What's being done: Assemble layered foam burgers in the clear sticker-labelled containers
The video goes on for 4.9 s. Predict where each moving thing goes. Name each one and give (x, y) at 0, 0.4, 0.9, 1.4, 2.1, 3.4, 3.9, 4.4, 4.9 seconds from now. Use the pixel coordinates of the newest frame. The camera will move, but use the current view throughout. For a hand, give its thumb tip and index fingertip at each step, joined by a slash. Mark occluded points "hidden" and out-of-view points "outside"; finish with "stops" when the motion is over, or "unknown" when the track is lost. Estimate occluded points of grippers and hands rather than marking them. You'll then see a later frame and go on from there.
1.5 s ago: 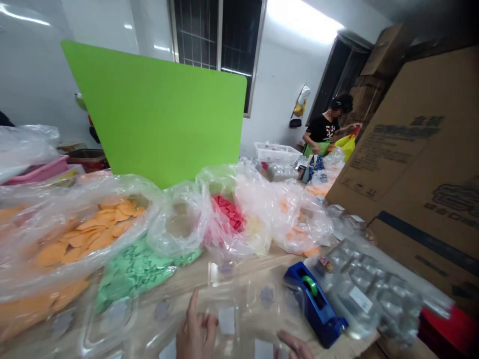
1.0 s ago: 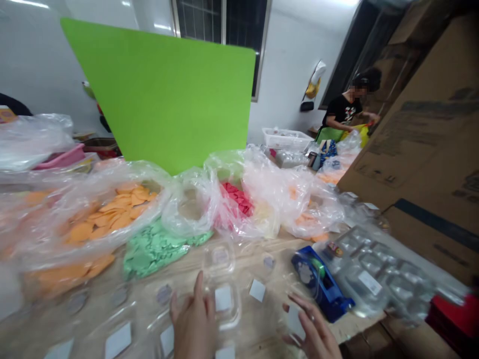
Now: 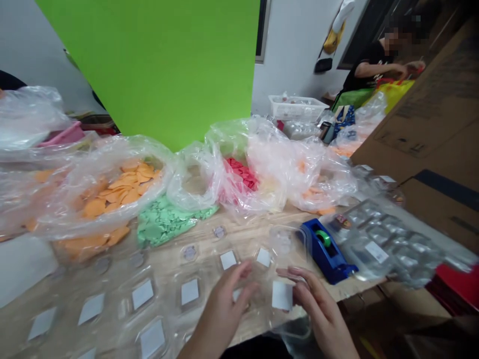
clear sticker-labelled clamshell container: (282, 292) (319, 297) (285, 277) (288, 289) (285, 294) (293, 297) (269, 284) (261, 282) (267, 293)
clear sticker-labelled clamshell container: (232, 271) (232, 271) (232, 271) (233, 290) stops
clear sticker-labelled clamshell container: (192, 311) (192, 311) (192, 311) (192, 311) (193, 318) (199, 309) (184, 320) stops
left hand: (248, 281)/(250, 264) (258, 248)/(259, 248) (265, 258)/(263, 264) (251, 293)/(238, 260) (210, 309)/(209, 279) (222, 312)/(213, 282) (173, 320)/(170, 285) (137, 304)/(134, 279) (154, 261)/(156, 246)
right hand: (299, 284)/(287, 270) (334, 295)/(323, 289) (302, 272)/(294, 260) (286, 267)/(285, 258) (295, 269)/(297, 273) (300, 265)/(303, 265) unknown

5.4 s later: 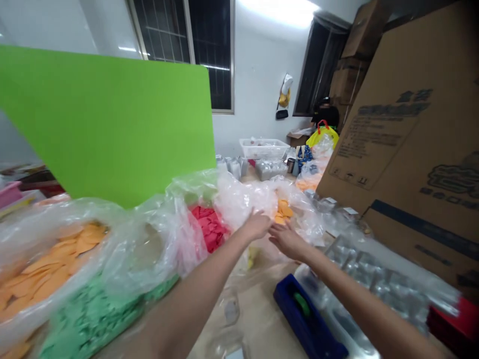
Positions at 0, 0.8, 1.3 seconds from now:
left hand: (281, 223)/(281, 219) (199, 197)/(200, 199) (235, 206)/(229, 197)
right hand: (269, 234)/(269, 227) (268, 219)/(268, 212) (243, 217)/(243, 210)

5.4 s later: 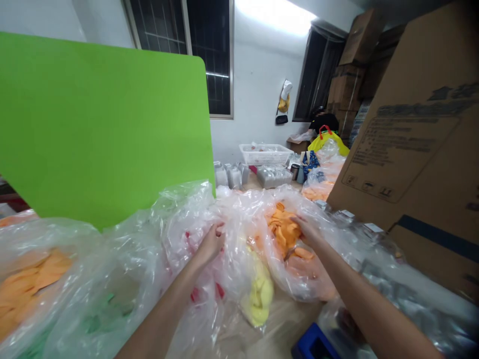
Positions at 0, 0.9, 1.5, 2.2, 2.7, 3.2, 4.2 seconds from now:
plastic bag of red foam slices: (193, 249) (193, 264) stops
stack of orange foam buns: (287, 229) (289, 300) outside outside outside outside outside
left hand: (229, 230)/(228, 227) (186, 277)/(192, 270) outside outside outside outside outside

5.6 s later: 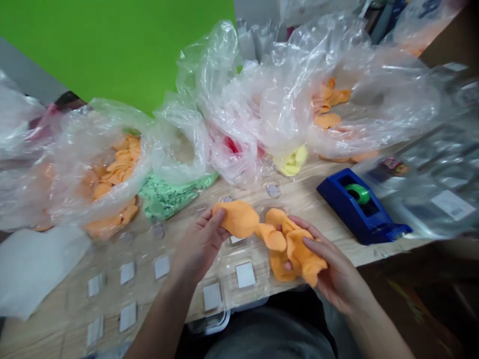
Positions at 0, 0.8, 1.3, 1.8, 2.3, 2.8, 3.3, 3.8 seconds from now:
stack of orange foam buns: (298, 249) (314, 243) (307, 252) (296, 254) (306, 254) (275, 272) (243, 267) (250, 273)
orange foam bun slice: (238, 218) (238, 230) (235, 231) (233, 231) stops
orange foam bun slice: hidden hidden (266, 217) (235, 238) (247, 279) (240, 280) stops
left hand: (226, 210)/(233, 206) (250, 244)/(251, 232) (260, 216)/(266, 205) (230, 241)/(235, 233) (255, 319)/(255, 290) (238, 266)/(235, 248) (225, 254)/(223, 249) (198, 244)/(212, 239)
right hand: (302, 237)/(291, 219) (316, 224)/(305, 214) (306, 236)/(298, 216) (291, 235)/(286, 224) (302, 238)/(296, 226) (278, 238)/(261, 224) (244, 278)/(237, 234) (238, 260)/(237, 239)

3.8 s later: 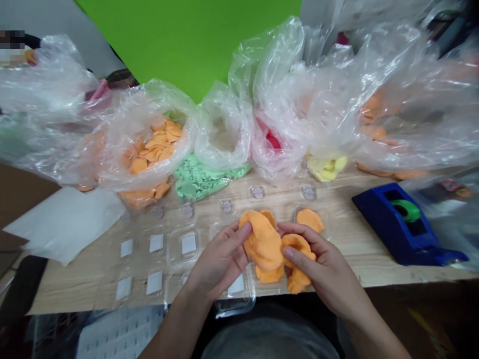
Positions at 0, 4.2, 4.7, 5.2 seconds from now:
plastic bag of orange foam buns: (408, 120) hidden (384, 122) hidden
stack of orange foam buns: hidden hidden (367, 91) (402, 64)
right hand: (286, 247)/(281, 228) (363, 81)/(365, 82) (366, 82)/(367, 80) (402, 50)/(400, 49)

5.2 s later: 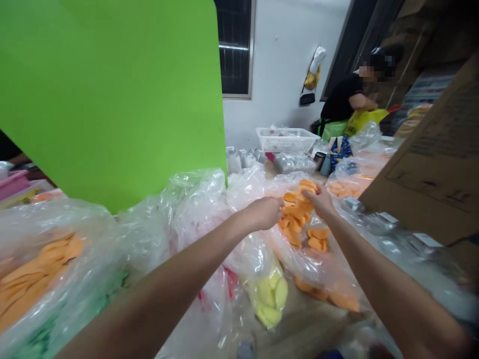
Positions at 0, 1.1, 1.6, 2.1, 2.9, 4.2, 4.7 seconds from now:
stack of orange foam buns: (305, 195) hidden outside hidden hidden hidden hidden

